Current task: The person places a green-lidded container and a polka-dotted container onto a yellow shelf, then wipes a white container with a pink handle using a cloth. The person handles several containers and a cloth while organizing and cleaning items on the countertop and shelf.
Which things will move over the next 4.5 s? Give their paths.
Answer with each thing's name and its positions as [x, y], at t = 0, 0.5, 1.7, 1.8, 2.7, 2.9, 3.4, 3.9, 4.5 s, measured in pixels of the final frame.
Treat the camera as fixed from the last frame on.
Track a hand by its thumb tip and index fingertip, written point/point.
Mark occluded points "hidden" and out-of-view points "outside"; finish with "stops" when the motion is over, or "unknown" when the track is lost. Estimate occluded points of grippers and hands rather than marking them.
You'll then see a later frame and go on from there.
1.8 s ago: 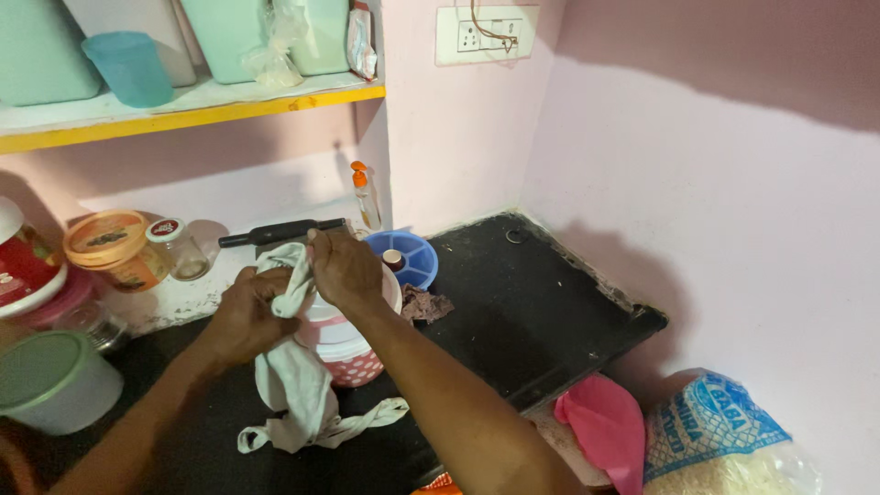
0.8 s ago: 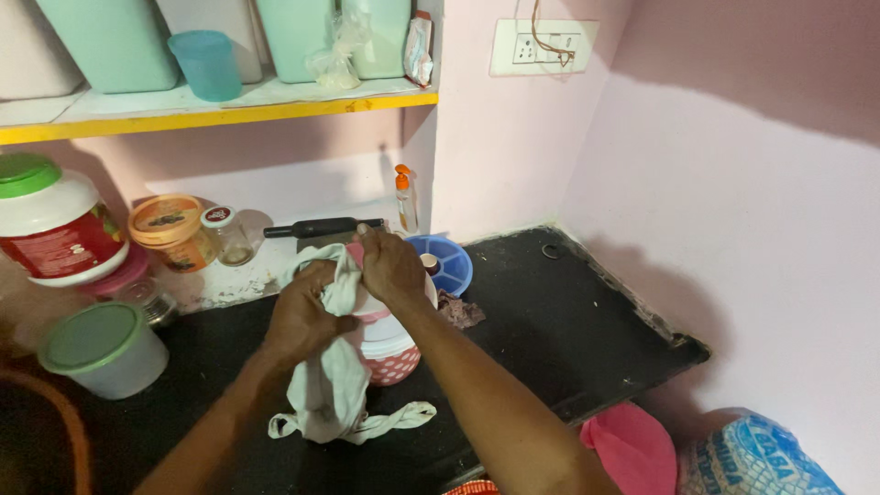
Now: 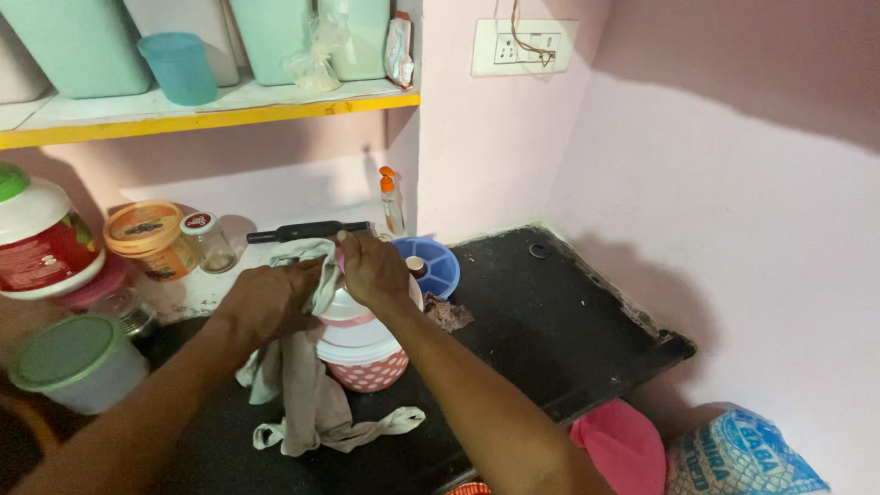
white cloth: [305, 374] [327, 373] [306, 389] [284, 402] [319, 399] [302, 407] [434, 357] [380, 359] [372, 353]
left hand: [311, 324]/[321, 261] [338, 329]/[337, 288] [284, 334]/[275, 316] [252, 353]/[244, 337] [283, 299]/[299, 307] [250, 329]/[260, 331] [311, 262]/[299, 262] [359, 258]/[361, 249] [359, 264]/[368, 255]
right hand: [345, 235]/[345, 252] [351, 237]/[352, 256] [345, 236]/[346, 250] [338, 241]/[337, 245] [358, 235]/[363, 249] [385, 239]/[388, 232] [462, 274]/[458, 270] [367, 308]/[388, 275] [371, 312]/[382, 291]

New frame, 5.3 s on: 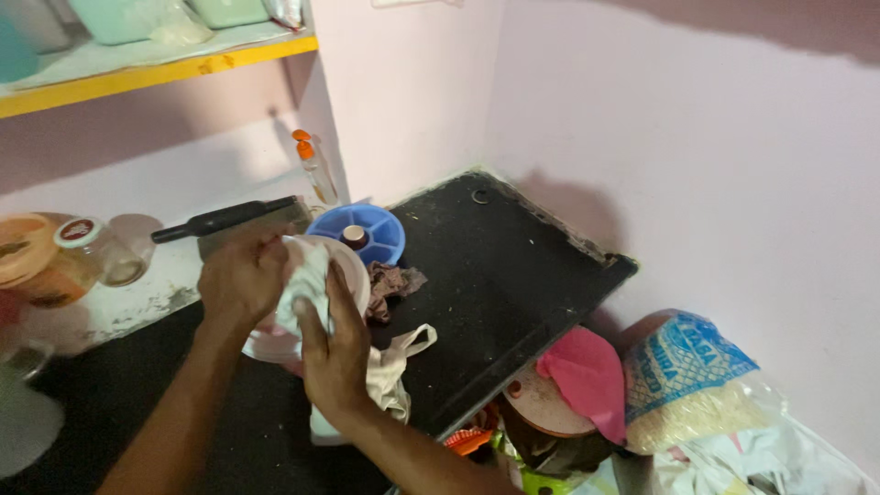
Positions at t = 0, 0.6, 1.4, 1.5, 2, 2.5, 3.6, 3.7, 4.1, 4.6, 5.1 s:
white cloth: [314, 309] [313, 340] [314, 338] [331, 351] [346, 353] [348, 358] [348, 360] [341, 360] [345, 355] [329, 351] [308, 353]
white container with pink handle: [305, 286] [284, 303] [297, 283] [286, 294] [288, 297] [292, 303] [287, 305] [286, 303] [279, 297] [274, 296] [274, 291]
left hand: [274, 247]/[284, 232] [280, 255]/[289, 242] [271, 243]/[284, 234] [273, 242]/[283, 233] [279, 232]/[277, 233] [296, 241]/[292, 234] [280, 246]/[282, 238] [279, 243]/[281, 233] [267, 239]/[274, 233] [263, 236]/[266, 226] [279, 227]/[266, 228]
right hand: [303, 307]/[328, 266] [317, 265]/[314, 252] [312, 306]/[314, 268] [319, 279]/[318, 240] [322, 259]/[328, 236] [317, 259]/[321, 242] [311, 257]/[320, 241] [308, 264]/[313, 244] [305, 259]/[313, 242] [296, 274]/[299, 248] [293, 280]/[293, 248]

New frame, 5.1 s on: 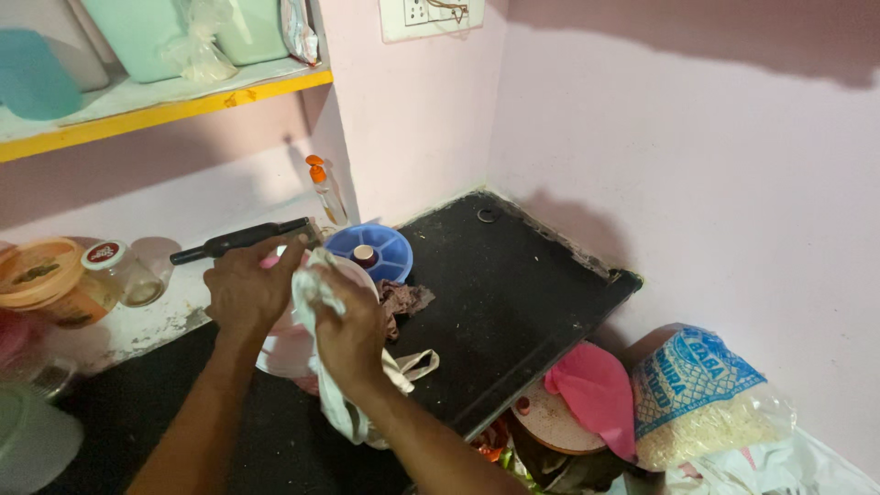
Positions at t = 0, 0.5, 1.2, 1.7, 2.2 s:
white cloth: [330, 364] [333, 361] [381, 322] [402, 295] [406, 265]
white container with pink handle: [296, 305] [296, 295] [294, 289] [287, 293] [258, 294]
left hand: [302, 245]/[289, 245] [302, 239]/[282, 243] [299, 236]/[272, 242] [287, 230]/[248, 226] [375, 258]/[370, 258]
right hand: [316, 295]/[316, 264] [327, 314]/[314, 278] [399, 246]/[378, 255] [398, 194]/[387, 199] [438, 169]/[419, 179]

